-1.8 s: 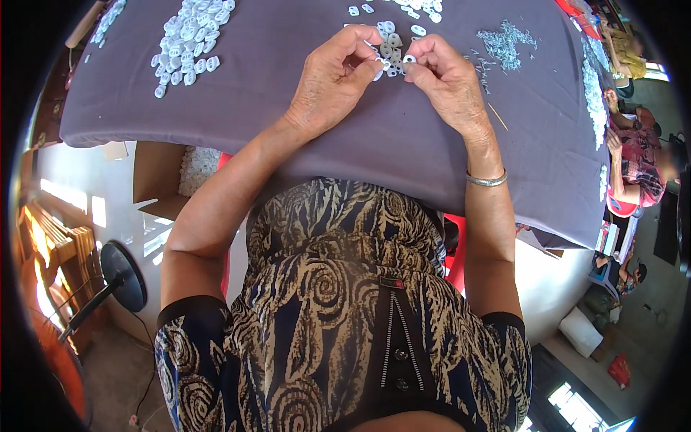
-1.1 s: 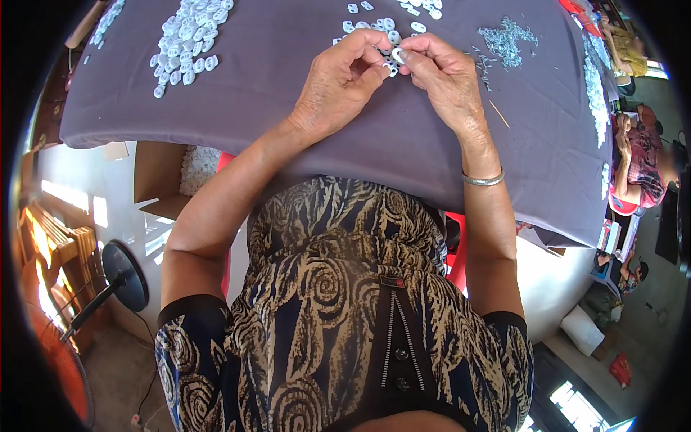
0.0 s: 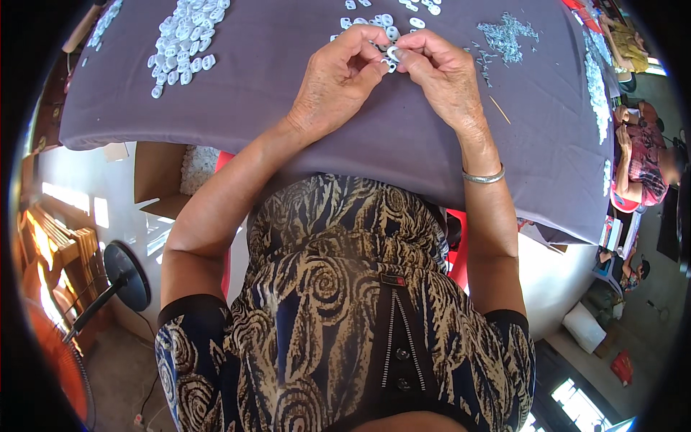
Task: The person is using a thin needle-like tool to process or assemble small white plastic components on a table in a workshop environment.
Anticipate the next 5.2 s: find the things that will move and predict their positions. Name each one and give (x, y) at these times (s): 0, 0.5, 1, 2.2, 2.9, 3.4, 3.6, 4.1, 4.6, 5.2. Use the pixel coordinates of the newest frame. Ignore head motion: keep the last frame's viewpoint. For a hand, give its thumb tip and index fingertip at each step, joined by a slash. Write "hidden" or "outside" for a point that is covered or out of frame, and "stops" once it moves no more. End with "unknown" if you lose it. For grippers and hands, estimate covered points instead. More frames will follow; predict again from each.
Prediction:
white oval two-hole plastic shell: (393, 53) (392, 58) (397, 60) hidden hidden (246, 20) stops
white oval two-hole plastic shell: hidden hidden hidden hidden (374, 66) (377, 69) (379, 73) (380, 90) stops
left hand: (381, 67)/(388, 44) (386, 67)/(387, 44) (387, 64)/(392, 49) (386, 71)/(398, 53) outside (343, 34)/(353, 19) (355, 50)/(364, 37) (359, 55)/(363, 44) (353, 41)/(354, 33) (368, 59)/(369, 50)
right hand: (401, 53)/(396, 48) (396, 67)/(392, 55) (394, 73)/(393, 50) (371, 86)/(393, 81) (406, 49)/(410, 46) (383, 74)/(382, 61) (384, 76)/(387, 65) (387, 89)/(387, 78) (519, 30)/(490, 45) (496, 39)/(497, 70)

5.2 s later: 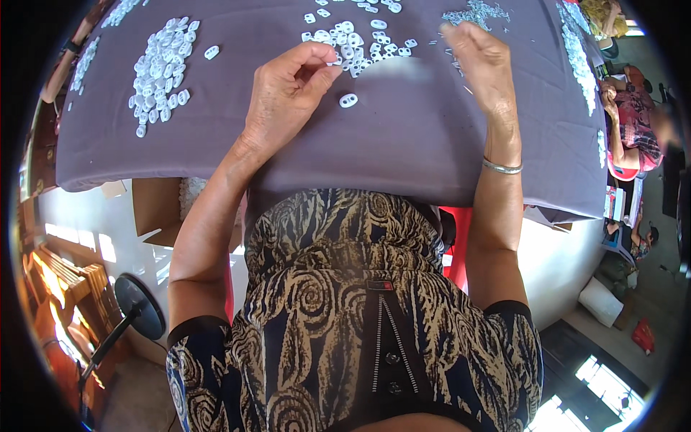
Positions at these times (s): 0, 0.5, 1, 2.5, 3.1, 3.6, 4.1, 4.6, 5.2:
small white plastic insert: hidden hidden (375, 59) (352, 69) (345, 65) (346, 70) (360, 75) stops
tiny metal spring: hidden hidden hidden hidden hidden hidden (390, 60) (358, 63) (360, 67)
left hand: (334, 70)/(333, 60) (338, 74)/(338, 64) (353, 75)/(350, 56) (345, 77)/(351, 49) (340, 70)/(340, 44) (343, 72)/(342, 46) (355, 77)/(351, 52) (356, 81)/(355, 59) (354, 80)/(351, 58)
right hand: (460, 26)/(466, 58) (422, 70)/(429, 69) (382, 55)/(373, 52) (367, 71)/(356, 67) (358, 69)/(350, 69) (427, 77)/(432, 73) (394, 62)/(397, 62) (371, 58)/(365, 57) (371, 60)/(361, 58)

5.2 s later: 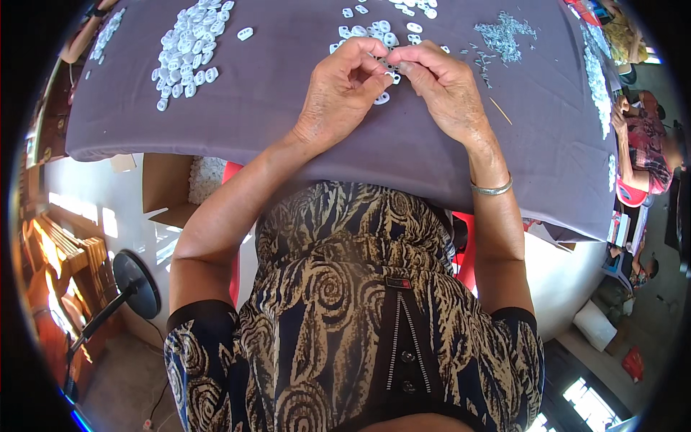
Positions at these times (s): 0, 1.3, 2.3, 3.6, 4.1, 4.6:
white oval two-hole plastic shell: (382, 98) (382, 98) (382, 98) (400, 66) (397, 69) (390, 77)
small white plastic insert: (394, 78) (392, 77) (380, 67) (394, 87) stops
left hand: (386, 79)/(386, 57) (387, 77)/(387, 58) (375, 67)/(370, 50) (389, 87)/(388, 59) (388, 87)/(389, 58) (384, 85)/(385, 58)

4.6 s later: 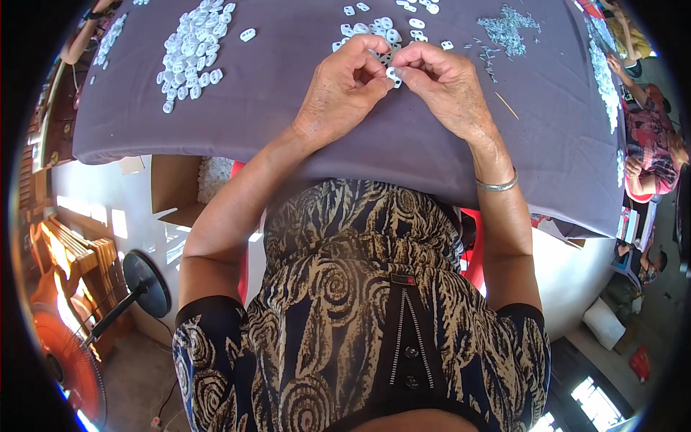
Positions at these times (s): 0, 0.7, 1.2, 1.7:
right hand: (403, 70)/(397, 64) (398, 82)/(392, 61) (390, 84)/(387, 59) (380, 90)/(398, 81)

